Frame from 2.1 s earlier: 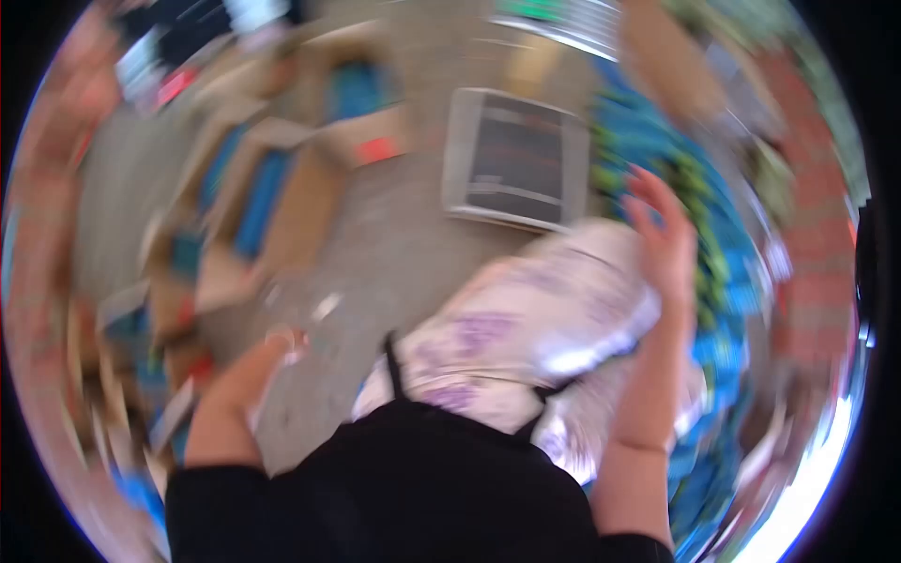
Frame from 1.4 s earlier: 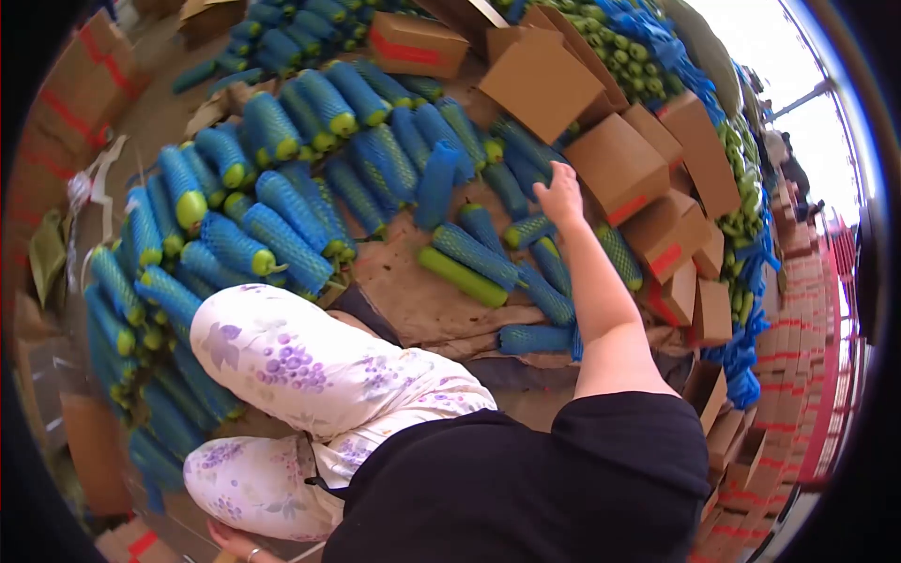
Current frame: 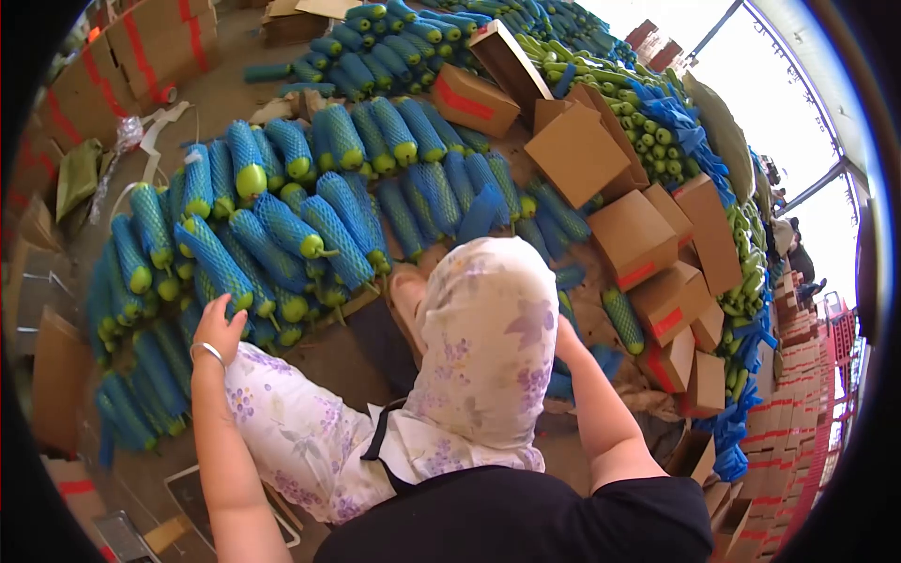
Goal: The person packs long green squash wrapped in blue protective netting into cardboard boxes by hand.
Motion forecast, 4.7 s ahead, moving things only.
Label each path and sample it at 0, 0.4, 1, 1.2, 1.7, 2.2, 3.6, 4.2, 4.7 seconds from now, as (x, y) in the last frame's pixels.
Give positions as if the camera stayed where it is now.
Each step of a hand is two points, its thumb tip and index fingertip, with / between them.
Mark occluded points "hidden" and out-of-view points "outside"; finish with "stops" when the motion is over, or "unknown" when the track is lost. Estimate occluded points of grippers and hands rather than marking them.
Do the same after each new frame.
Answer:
long cardboard box: (510, 68) (510, 68) (510, 68) (508, 69) (445, 37) (343, 132) (351, 176) (240, 466) (262, 451)
long cardboard box: (611, 134) (611, 134) (611, 134) (611, 134) (611, 134) (611, 134) hidden (330, 75) (416, 99)
left hand: (241, 315)/(226, 295) (257, 292)/(242, 278) (347, 250)/(312, 230) (349, 248)/(312, 232) (341, 218)/(306, 212) (347, 129)/(331, 126) (330, 174)/(323, 172) (214, 526)/(204, 523) (271, 493)/(263, 491)
right hand: (530, 324)/(532, 317) (507, 122)/(496, 126) (513, 54)/(502, 68) (518, 50)/(507, 60) (474, 61)/(469, 56) (501, 69)/(496, 63) (595, 94)/(604, 98) (432, 90)/(440, 78) (498, 133)/(505, 127)

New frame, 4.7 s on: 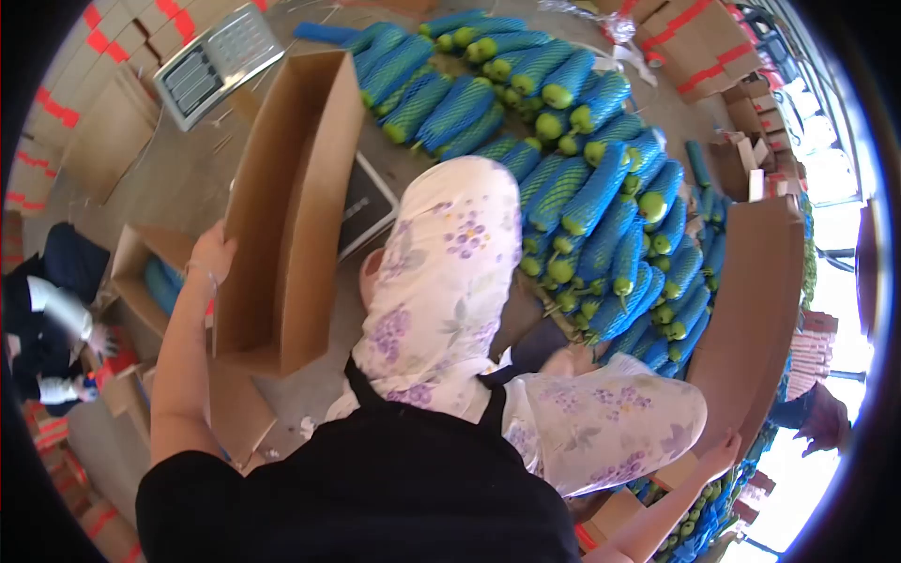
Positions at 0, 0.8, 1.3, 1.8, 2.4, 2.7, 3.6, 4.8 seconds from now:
long cardboard box: (746, 331) (681, 299) stops
green squash in blue netting: (601, 106) (601, 106) (601, 106) (605, 103) (547, 148) (295, 162) hidden hidden
green squash in blue netting: hidden hidden hidden hidden hidden hidden (586, 91) (593, 42)
green squash in blue netting: hidden hidden hidden hidden hidden hidden (605, 112) (628, 132)
left hand: (232, 237)/(231, 223) (261, 240)/(254, 213) (378, 323)/(382, 315) (401, 262)/(410, 258) (520, 196)/(482, 146) (293, 150)/(278, 128) (305, 148)/(284, 133) (504, 5)/(529, 42)
right hand: (731, 430)/(732, 431) (651, 400)/(649, 404) (612, 115)/(624, 106) (587, 105)/(608, 118) (615, 255)/(593, 158) (638, 201)/(629, 136) (554, 121)/(560, 142) (615, 131)/(615, 120)

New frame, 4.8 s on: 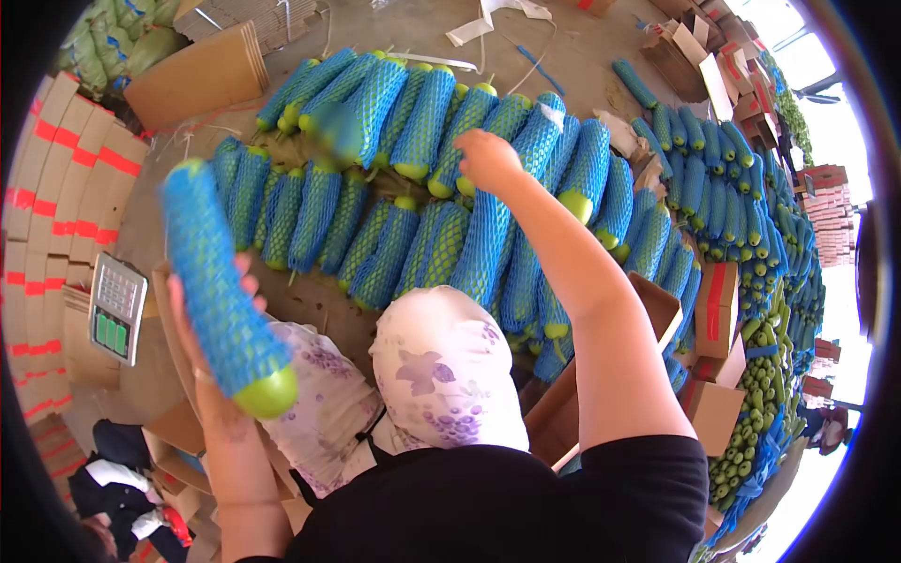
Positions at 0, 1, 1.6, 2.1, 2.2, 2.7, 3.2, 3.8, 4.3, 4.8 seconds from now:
long cardboard box: (186, 363) (186, 363) (186, 363) (186, 363) (186, 363) (202, 396) (250, 481) (323, 503) (286, 544) (286, 544)
long cardboard box: (577, 387) (577, 387) (577, 387) (577, 387) (577, 387) (577, 387) (577, 387) (577, 387) (636, 368) (207, 323)
green squash in blue netting: (222, 289) (221, 449) (230, 428) (218, 452) (209, 463) (209, 463) (209, 463) hidden hidden hidden
green squash in blue netting: (496, 138) (538, 76) (161, 327) (209, 355) stops
left hand: (173, 277)/(231, 253) (237, 436)/(221, 425) (253, 421)/(227, 412) (235, 439)/(225, 428) (217, 449)/(209, 438) (254, 426)/(250, 426) (299, 504)/(300, 506) (320, 455)/(322, 459) (242, 405)/(244, 387) (258, 389)/(256, 354)
right hand: (462, 165)/(460, 147) (576, 67)/(591, 53) (145, 382)/(125, 338) (203, 434)/(185, 423) (210, 395)/(198, 383) (330, 340)/(327, 329) (197, 398)/(189, 387) (471, 236)/(475, 204) (699, 323)/(703, 319) (155, 401)/(156, 388)

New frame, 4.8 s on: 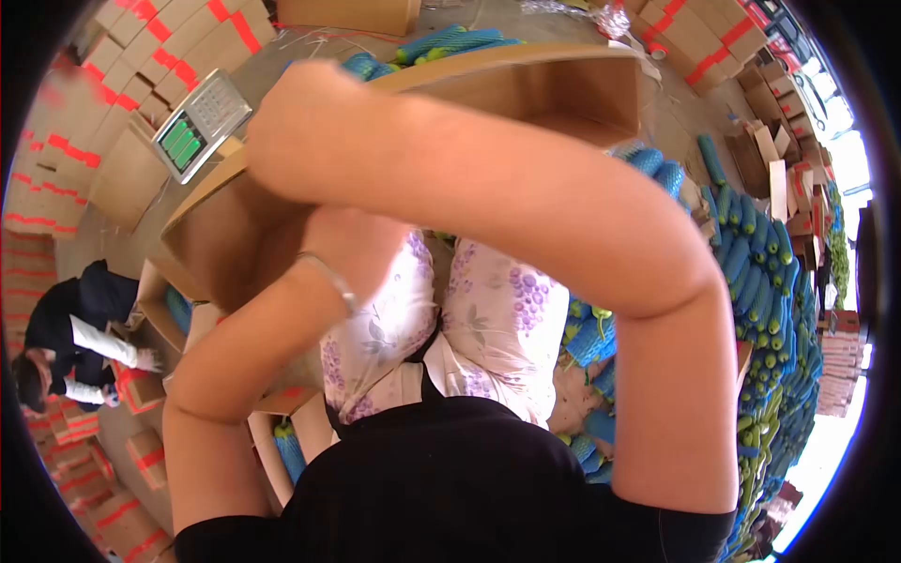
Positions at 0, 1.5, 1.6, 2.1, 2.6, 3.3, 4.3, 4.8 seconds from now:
long cardboard box: (408, 141) (603, 136) (603, 136) (603, 136) (603, 136) (237, 274) (288, 241) (276, 254)
green squash in blue netting: hidden (481, 151) (421, 145) (208, 292) (254, 291) (264, 318) stops
green squash in blue netting: (664, 189) (664, 189) (683, 198) (653, 215) (594, 171) (235, 264) (285, 210) (285, 210)
green squash in blue netting: hidden (646, 181) (646, 181) hidden hidden hidden (648, 189) (602, 142)
left hand: (391, 234)/(406, 205) (449, 122)/(485, 157) (344, 134)/(381, 150) (216, 292)/(200, 285) (272, 318)/(247, 302) (293, 256)/(295, 244) (282, 267)/(277, 254) (362, 191)/(378, 155)
right hand: (307, 163)/(311, 158) (656, 209)/(663, 206) (653, 214)/(666, 221) (666, 213)/(657, 219) (652, 210)/(639, 204) (259, 242)/(230, 246) (612, 193)/(658, 208) (638, 219)/(609, 176)

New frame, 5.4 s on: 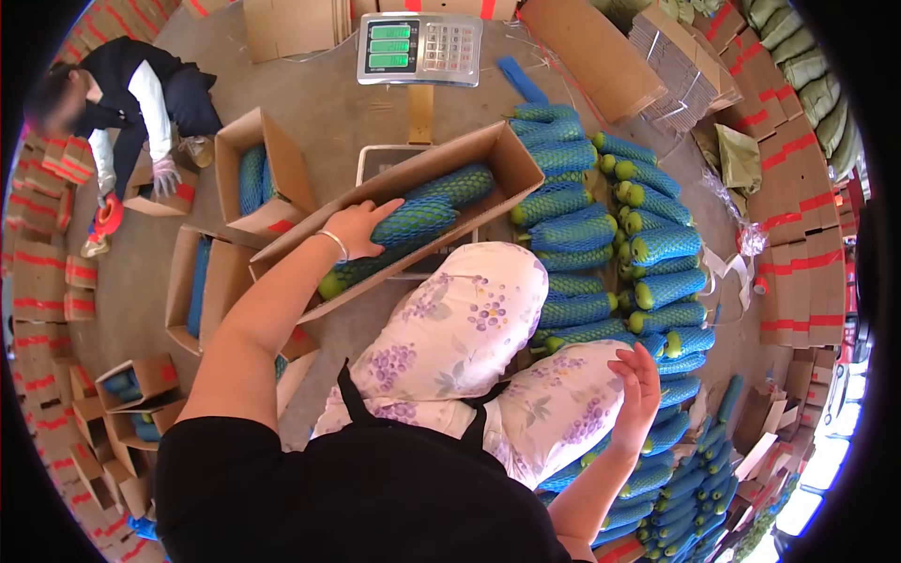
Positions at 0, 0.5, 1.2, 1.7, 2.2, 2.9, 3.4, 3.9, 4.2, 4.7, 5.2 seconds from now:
green squash in blue netting: (401, 225) (387, 235) (417, 221) (400, 211) (381, 213) (497, 392) (485, 400) stops
green squash in blue netting: hidden hidden hidden (682, 391) (671, 384) (675, 386) (688, 382) (390, 214) (391, 237) (378, 235) (378, 235)
left hand: (379, 251)/(399, 200) (352, 249)/(355, 223) (375, 259)/(387, 223) (391, 250)/(395, 209) (401, 242)/(401, 234) (557, 417)/(549, 364) (691, 373)/(669, 332) (382, 240)/(396, 175) (376, 244)/(385, 210) (220, 334)/(200, 323) (218, 305)/(210, 303)
right hand: (630, 373)/(638, 346) (619, 367)/(627, 346) (613, 345)/(622, 323) (665, 400)/(668, 407) (665, 387)/(663, 400) (661, 382)/(662, 401) (674, 477)/(674, 418) (637, 411)/(647, 382) (621, 385)/(630, 360) (519, 260)/(516, 230) (524, 269)/(524, 247)

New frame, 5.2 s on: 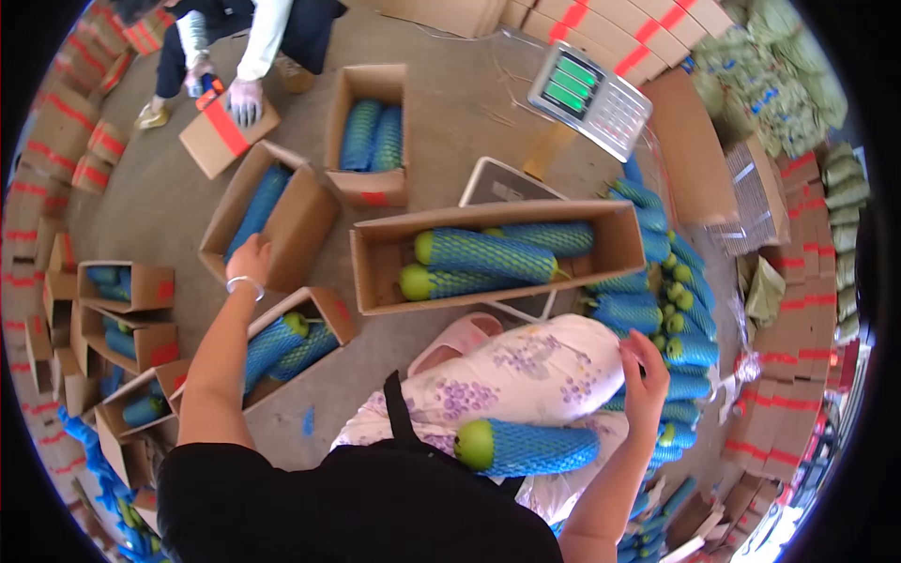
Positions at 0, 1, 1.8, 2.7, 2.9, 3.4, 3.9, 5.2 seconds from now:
long cardboard box: (275, 352) (274, 352) (288, 354) (315, 306) (299, 298) (235, 254) (221, 250) (183, 225)
cardboard box of netted squash: (268, 214) (254, 110) stops
left hand: (268, 243)/(257, 236) (263, 330)/(260, 320) (344, 334)/(352, 327) (467, 349)/(454, 351) (428, 338)/(405, 318) (324, 263)/(323, 258) (277, 235)/(261, 221) (250, 216)/(241, 209)
right hand: (627, 354)/(632, 335) (616, 339)/(618, 326) (613, 342)/(616, 330) (617, 358)/(618, 348) stops

